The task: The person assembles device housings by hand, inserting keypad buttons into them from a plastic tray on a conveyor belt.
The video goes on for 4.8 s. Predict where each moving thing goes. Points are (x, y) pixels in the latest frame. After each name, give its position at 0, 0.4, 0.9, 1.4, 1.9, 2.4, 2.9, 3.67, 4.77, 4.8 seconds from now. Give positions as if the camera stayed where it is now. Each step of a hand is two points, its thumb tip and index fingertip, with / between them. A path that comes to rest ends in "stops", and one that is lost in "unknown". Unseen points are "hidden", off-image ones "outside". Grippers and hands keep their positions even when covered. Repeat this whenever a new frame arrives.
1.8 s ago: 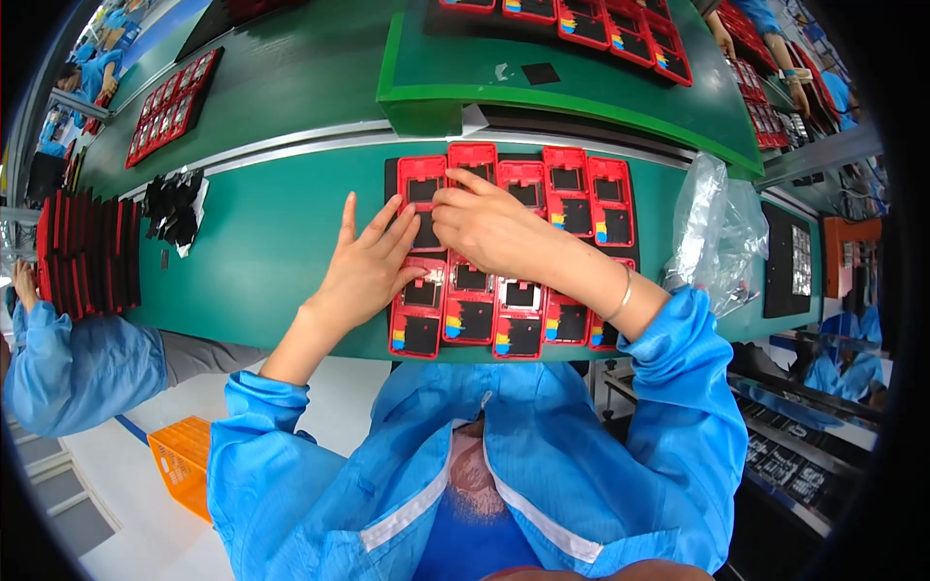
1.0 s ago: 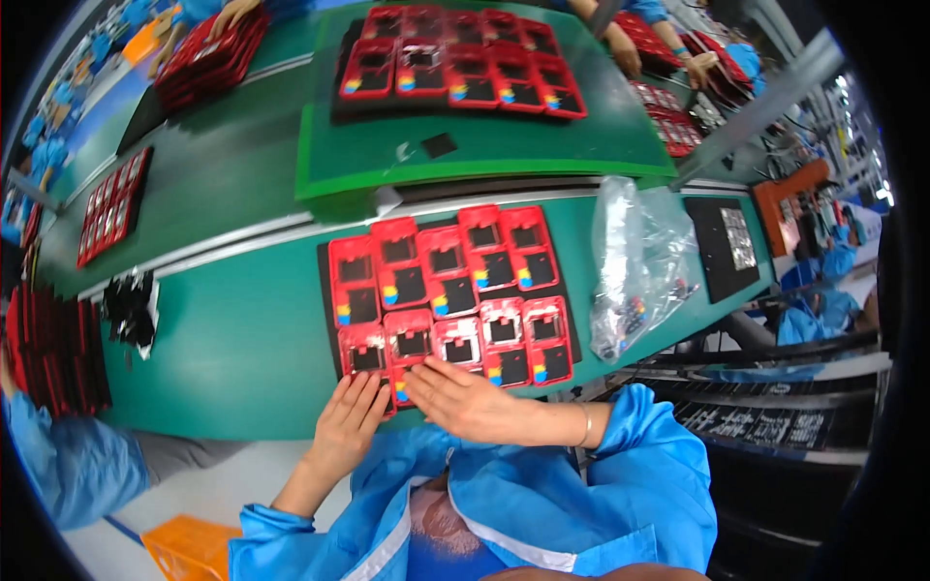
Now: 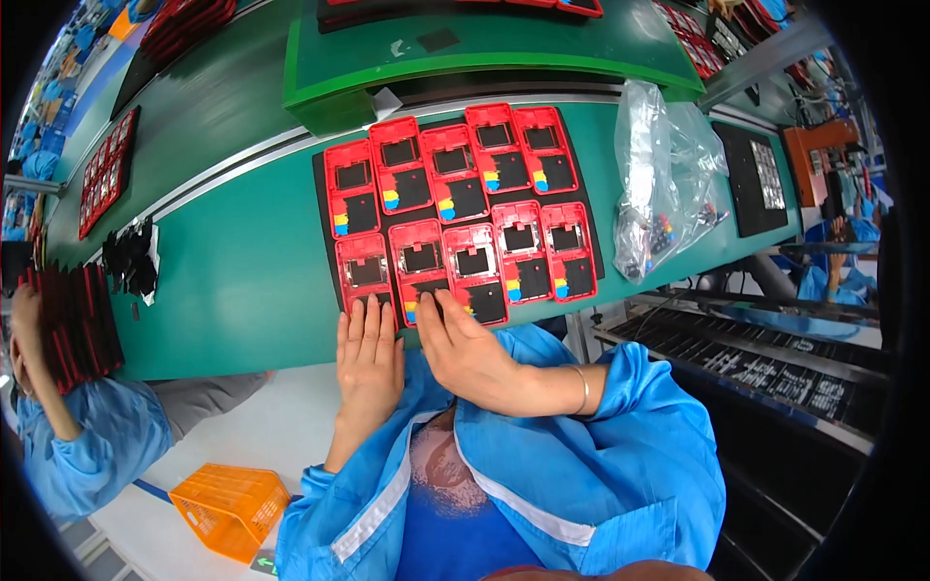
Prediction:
black tray of red phone housings: (458, 221) (458, 221) (458, 221) (458, 221) (458, 221) (458, 204) (477, 236) outside outside outside
clear plastic bag: (666, 177) (666, 177) (666, 177) (666, 177) (666, 177) (666, 177) (666, 177) (666, 177) (645, 179) (644, 178)
left hand: (399, 344)/(386, 306) (453, 336)/(459, 297) (452, 329)/(471, 297) (461, 319)/(483, 289) (472, 314)/(482, 281) (352, 273)/(308, 241) (329, 329)/(271, 266) outside (683, 238)/(709, 224) (685, 236)/(710, 224)
right hand: (440, 350)/(431, 310) (482, 348)/(469, 310) (500, 329)/(498, 287) (527, 317)/(535, 280) (524, 300)/(536, 261) (539, 261)/(577, 216) (585, 291)/(608, 222) outside (716, 238)/(719, 231) (716, 236)/(716, 229)

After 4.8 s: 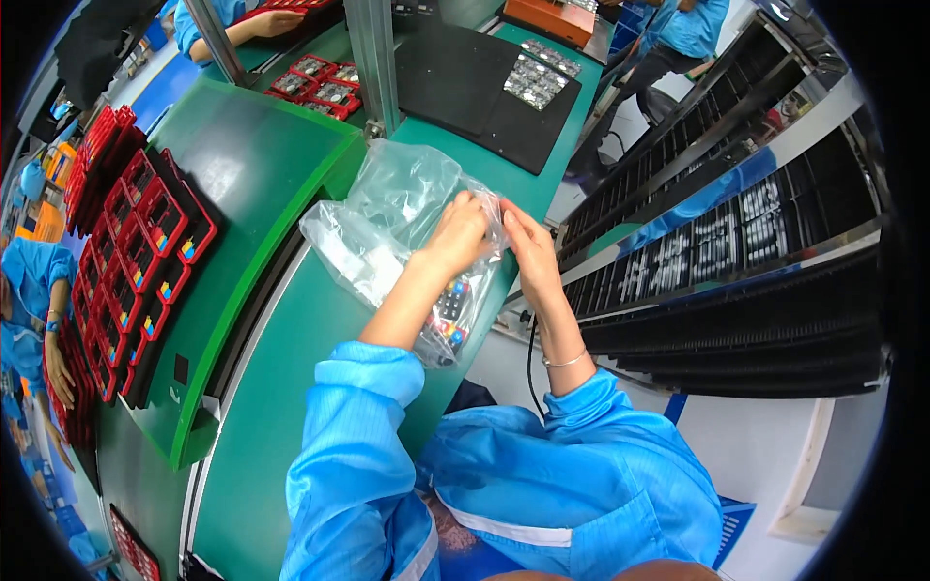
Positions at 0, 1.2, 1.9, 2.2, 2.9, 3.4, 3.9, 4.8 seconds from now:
clear plastic bag: (407, 244) (393, 246) (395, 258) (397, 264) (378, 264) (391, 268) (656, 454) (680, 571)
bunch of black keypads: (450, 312) (429, 305) (427, 331) (439, 341) (357, 343) (320, 367) (285, 394) (289, 404)
left hand: (488, 238)/(497, 203) (421, 310)/(417, 275) (408, 347)/(422, 311) (442, 363)/(430, 324) (371, 331)/(358, 304) (315, 340)/(302, 317) (257, 373)/(261, 353) (262, 383)/(265, 353)
right hand: (507, 216)/(507, 200) (468, 249)/(466, 248) (468, 244)/(468, 242) (450, 242)/(458, 237) (471, 210)/(477, 208) (486, 177)/(489, 182) (773, 443)/(747, 425) outside

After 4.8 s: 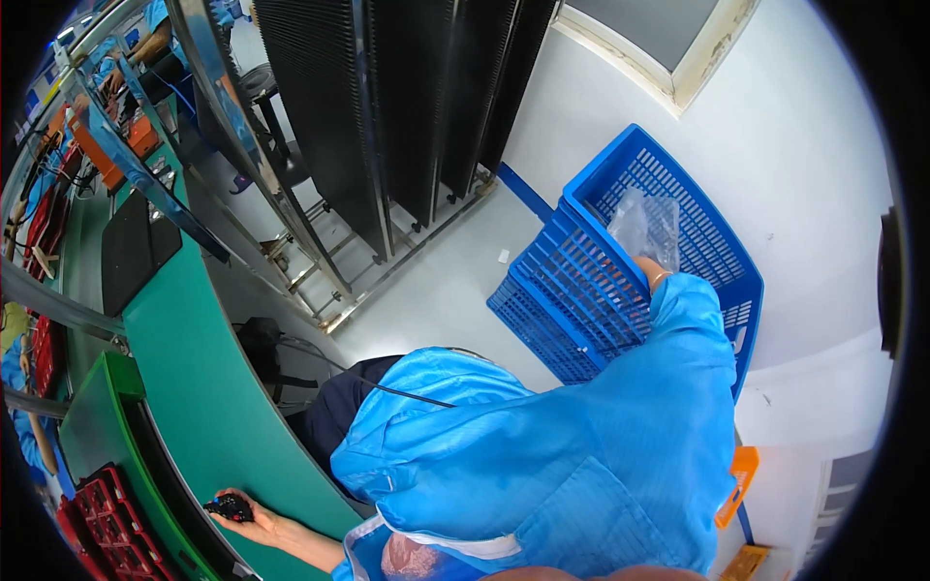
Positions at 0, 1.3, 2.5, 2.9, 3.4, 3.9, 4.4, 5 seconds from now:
clear plastic bag: (644, 232) (659, 190) (659, 190) hidden hidden hidden hidden hidden
bunch of black keypads: (230, 507) hidden (231, 497) (223, 496) (256, 547) (284, 544) (315, 538) (300, 518)
full plastic pack of keypads: hidden (666, 302) (633, 219) (650, 208) (506, 187) (207, 547) (189, 441) (200, 417)
left hand: (218, 516)/(210, 503) (235, 395)/(192, 393) (249, 465)/(207, 463) (247, 485)/(203, 482) (235, 556)/(229, 544) outside/(270, 578) (304, 558)/(291, 548) (290, 539)/(280, 532)
right hand: (680, 263)/(678, 260) (630, 313)/(628, 311) (652, 228)/(662, 215) (677, 201)/(684, 194) (660, 139)/(652, 86) (206, 479)/(163, 434) (145, 392)/(142, 379) (127, 368)/(106, 344)

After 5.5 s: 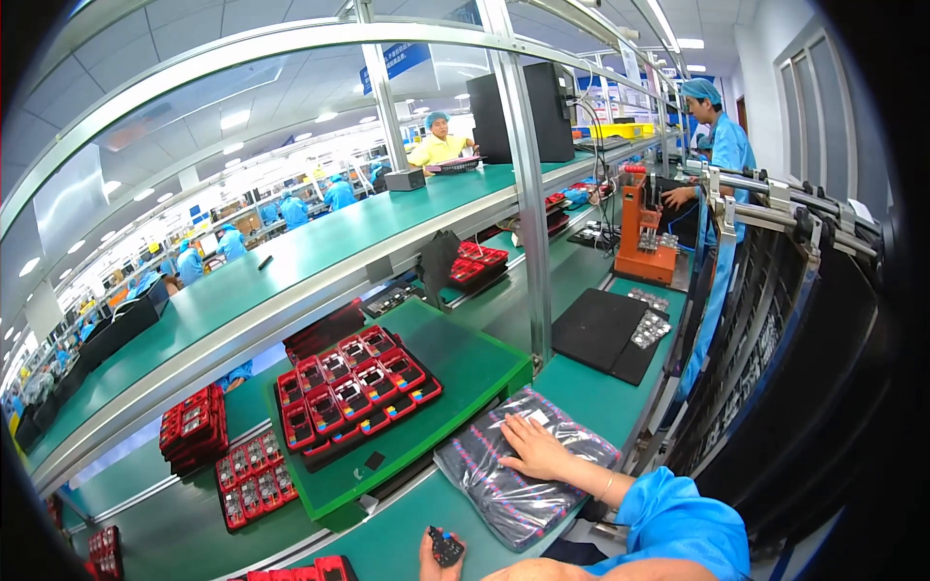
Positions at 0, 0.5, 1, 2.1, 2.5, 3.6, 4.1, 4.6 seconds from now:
bunch of black keypads: (445, 546) (439, 553) (444, 556) outside outside outside outside outside
full plastic pack of keypads: (523, 465) (530, 462) (567, 435) (560, 432) stops
black tray of red phone housings: (298, 572) (298, 572) (298, 572) outside outside (435, 539) stops
left hand: (434, 536)/(442, 528) (415, 544)/(423, 535) (419, 547)/(427, 537) outside outside outside/(398, 566) outside outside
right hand: (501, 467)/(504, 432) (468, 501)/(457, 485) (515, 469)/(494, 458) outside (438, 534)/(446, 535) (410, 580)/(399, 574) outside/(386, 580) (374, 556)/(367, 548)

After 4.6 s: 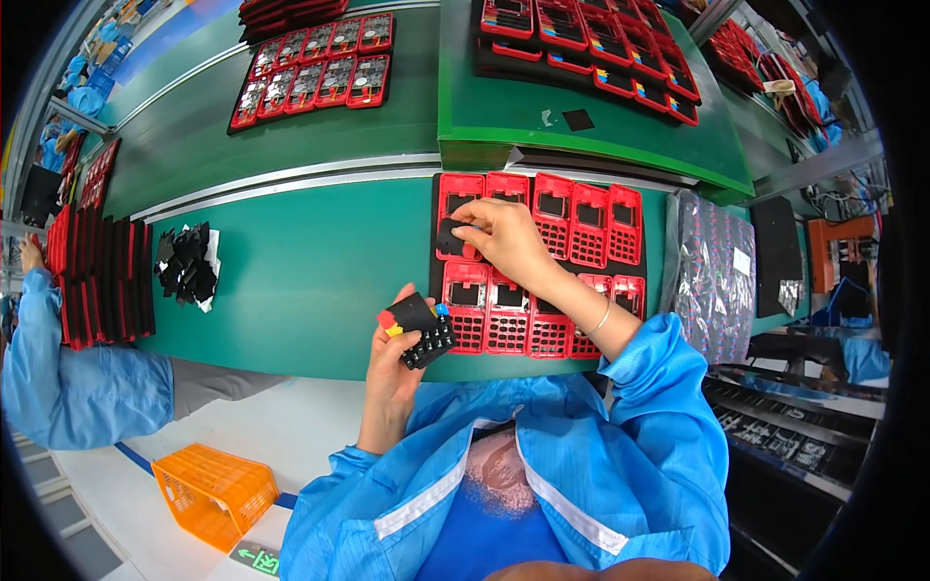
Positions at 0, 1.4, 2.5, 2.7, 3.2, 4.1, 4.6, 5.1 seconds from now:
bunch of black keypads: (420, 330) hidden (436, 311) (453, 321) (477, 335) (490, 321) (482, 317) (480, 318)
right hand: (459, 236)/(456, 219) (473, 231)/(480, 223) (482, 238)/(476, 232) (452, 283)/(448, 265) (515, 230)/(517, 219) (516, 245)/(513, 236) (567, 230)/(567, 215) (572, 232)/(574, 219)

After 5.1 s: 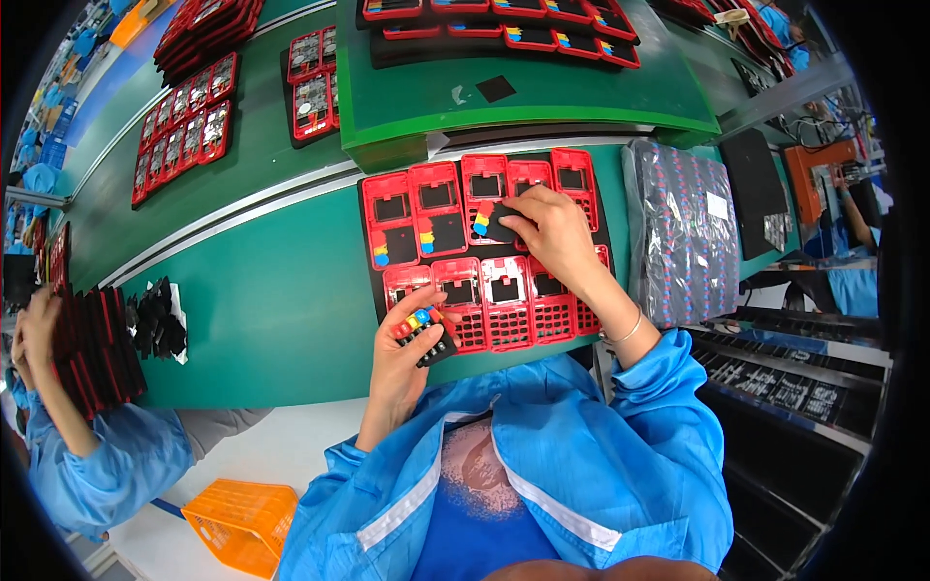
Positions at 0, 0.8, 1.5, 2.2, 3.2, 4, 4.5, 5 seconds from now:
bunch of black keypads: (424, 336) (428, 333) (440, 323) (460, 318) (470, 313) (472, 303) stops
black keypad with colored buttons: hidden hidden hidden (567, 206) (532, 228) stops
left hand: (440, 329)/(431, 289) (442, 325)/(432, 285) (430, 324)/(422, 264) (472, 310)/(471, 282) (477, 310)/(472, 268) (494, 300)/(486, 261) (490, 298)/(487, 264) (491, 304)/(487, 269)
right hand: (514, 215)/(514, 201) (490, 242)/(471, 223) (453, 260)/(440, 244) (551, 211)/(552, 198) (548, 238)/(535, 218) (581, 216)/(578, 208) (574, 206)/(565, 185) (593, 212)/(588, 202)

